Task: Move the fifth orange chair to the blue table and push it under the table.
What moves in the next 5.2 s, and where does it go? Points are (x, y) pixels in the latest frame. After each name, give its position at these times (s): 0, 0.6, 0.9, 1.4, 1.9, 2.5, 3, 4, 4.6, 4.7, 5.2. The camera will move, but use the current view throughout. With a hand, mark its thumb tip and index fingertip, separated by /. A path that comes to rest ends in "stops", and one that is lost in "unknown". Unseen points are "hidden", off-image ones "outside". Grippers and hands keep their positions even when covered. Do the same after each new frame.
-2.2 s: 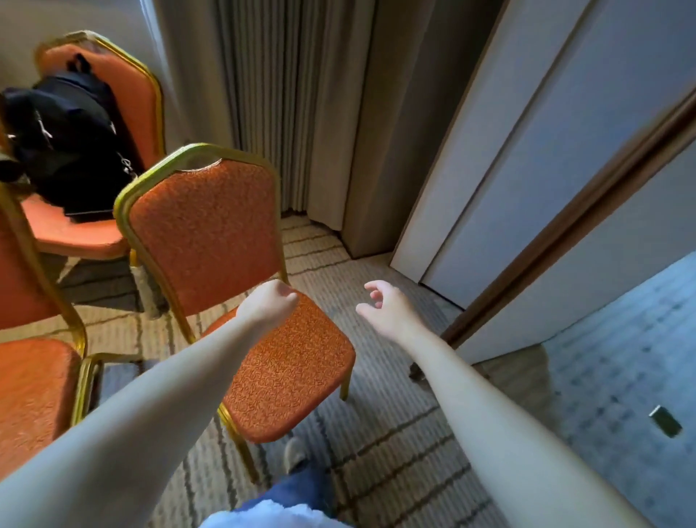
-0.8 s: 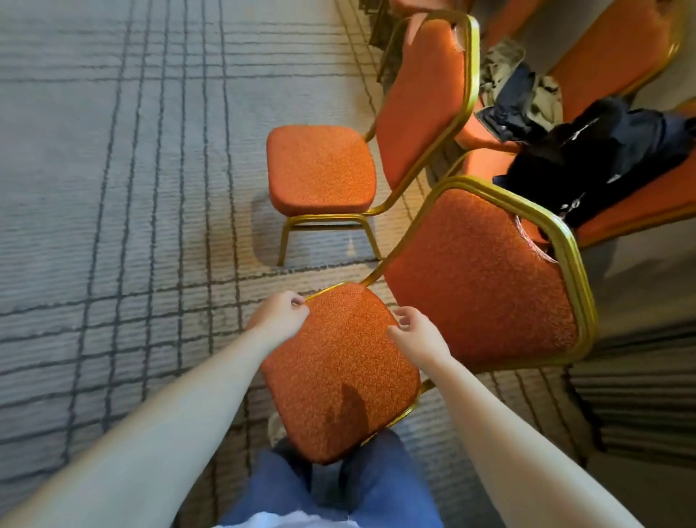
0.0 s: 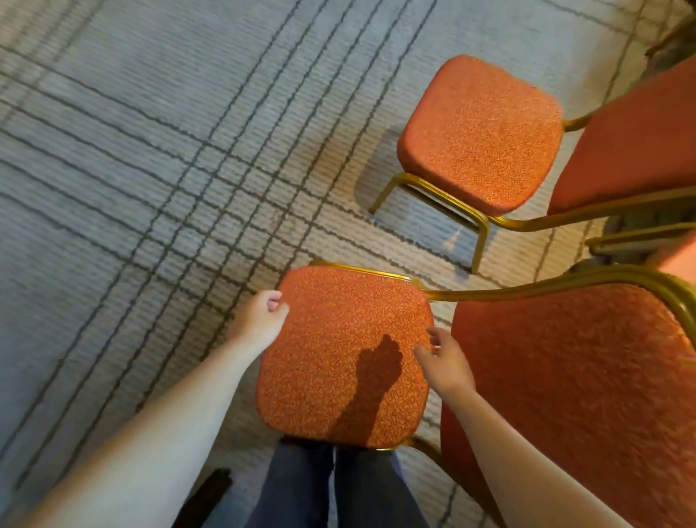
orange chair with gold frame: (413, 365) (413, 365) (398, 362) (396, 355) (401, 353) (426, 368) (397, 376) (212, 57) outside outside outside
left hand: (284, 306)/(281, 299) (287, 305)/(271, 299) (284, 299)/(277, 308) (286, 295)/(282, 305) (276, 291)/(266, 311) (190, 246)/(189, 273) (54, 259)/(91, 288) outside outside outside outside
right hand: (414, 342)/(427, 326) (405, 320)/(421, 316) (409, 322)/(424, 323) (408, 322)/(411, 330) (411, 318)/(415, 329) (438, 273)/(443, 292) (407, 248)/(409, 258) outside/(295, 17) outside outside outside

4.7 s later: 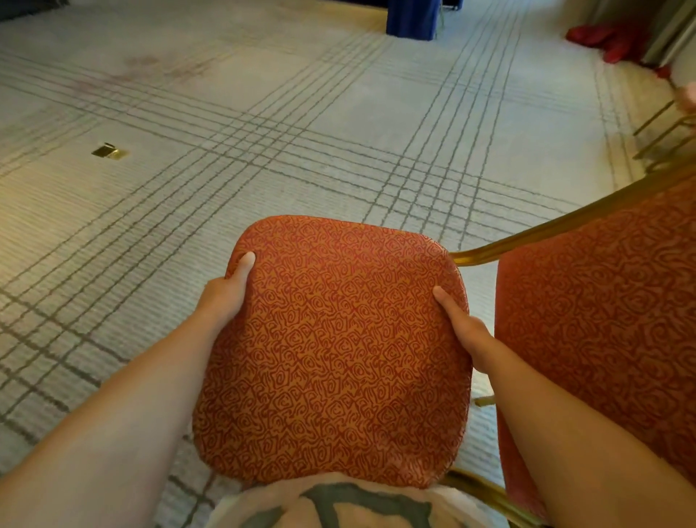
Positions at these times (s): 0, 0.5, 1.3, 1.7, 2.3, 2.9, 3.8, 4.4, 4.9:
orange chair with gold frame: (415, 359) (411, 207) (465, 105) (487, 60) (515, 29) (513, 8) outside outside outside
left hand: (250, 252)/(235, 288) (304, 118)/(291, 152) (402, 48)/(387, 77) (435, 10)/(422, 36) outside/(454, 17) outside outside outside outside
right hand: (437, 284)/(436, 311) (436, 146)/(440, 190) (486, 64)/(484, 107) (509, 21)/(505, 61) outside/(529, 33) outside/(524, 11) outside outside outside

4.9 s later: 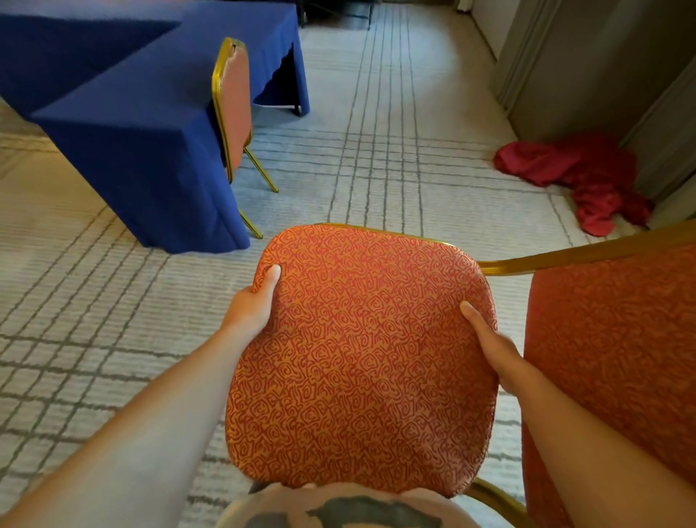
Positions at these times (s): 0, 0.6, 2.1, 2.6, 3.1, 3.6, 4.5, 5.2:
orange chair with gold frame: (440, 370) (420, 223) (353, 81) (340, 92) (340, 116) (344, 128) (349, 120) (349, 120)
left hand: (275, 264)/(270, 292) (317, 128)/(309, 160) (291, 32)/(288, 55) (288, 53)/(283, 67) (291, 85)/(286, 101) (297, 97)/(291, 114) (308, 91)/(302, 99) (321, 40)/(313, 47)
right hand: (465, 298)/(460, 320) (435, 153)/(438, 195) (357, 45)/(362, 64) (344, 67)/(349, 81) (341, 94)/(345, 107) (343, 104)/(349, 120) (337, 94)/(341, 98) (342, 37)/(347, 40)

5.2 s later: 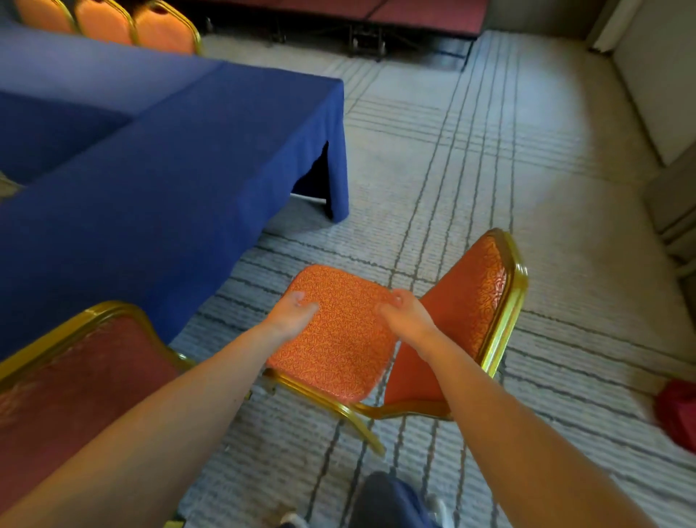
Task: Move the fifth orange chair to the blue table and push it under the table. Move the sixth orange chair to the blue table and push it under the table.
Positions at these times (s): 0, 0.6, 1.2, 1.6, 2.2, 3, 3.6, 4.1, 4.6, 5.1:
orange chair with gold frame: (386, 348) (386, 348) (386, 348) (386, 348) (394, 341) (390, 334) (335, 298) (256, 260) (237, 249) (227, 235)
left hand: (318, 304)/(303, 297) (384, 291)/(372, 297) (375, 307)/(366, 318) (381, 336)/(374, 362) (403, 370)/(396, 396) (393, 368)/(394, 399) (315, 330)/(315, 359) (214, 281)/(212, 308) (188, 275)/(181, 298) (184, 263)/(185, 283)
right hand: (376, 307)/(393, 291) (443, 269)/(439, 237) (429, 264)/(428, 259) (426, 274)/(417, 273) (431, 286)/(435, 282) (423, 283)/(437, 285) (364, 259)/(381, 265) (269, 221)/(288, 228) (245, 219)/(255, 224) (229, 211)/(243, 211)

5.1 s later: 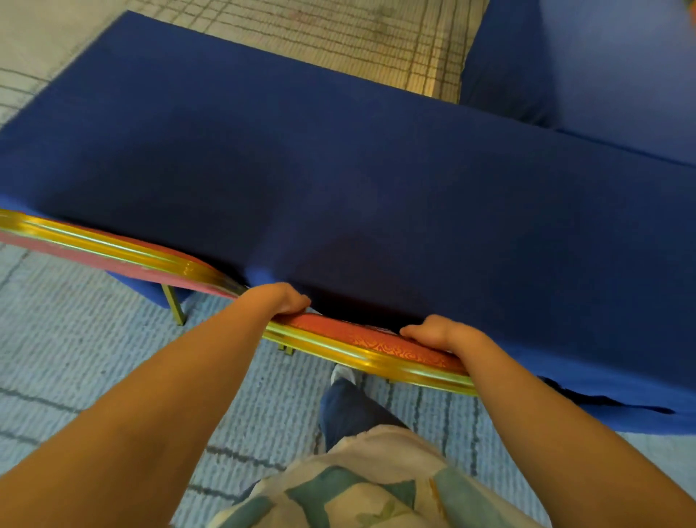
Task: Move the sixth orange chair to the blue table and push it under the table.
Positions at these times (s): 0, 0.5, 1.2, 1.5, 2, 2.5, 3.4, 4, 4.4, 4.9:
left hand: (307, 298)/(294, 301) (230, 352)/(217, 375) outside outside outside unknown
right hand: (400, 329)/(415, 340) (329, 326)/(335, 338) outside outside outside outside outside outside outside unknown

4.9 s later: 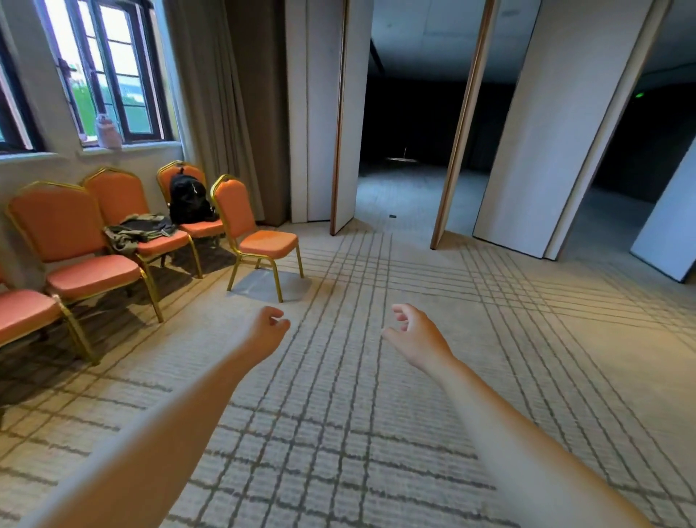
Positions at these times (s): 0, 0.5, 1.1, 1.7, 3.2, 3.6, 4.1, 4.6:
left hand: (288, 317)/(280, 312) (319, 241)/(314, 241) (313, 205)/(308, 208) (303, 193)/(300, 195) (260, 200)/(259, 204) (270, 202)/(270, 206) (274, 213)/(275, 216) (278, 228)/(279, 231)
right hand: (383, 325)/(390, 305) (371, 243)/(379, 236) (349, 204)/(353, 201) (329, 190)/(331, 189) (263, 187)/(258, 189) (259, 191)/(252, 195) (253, 202)/(247, 207) (247, 220)/(240, 225)

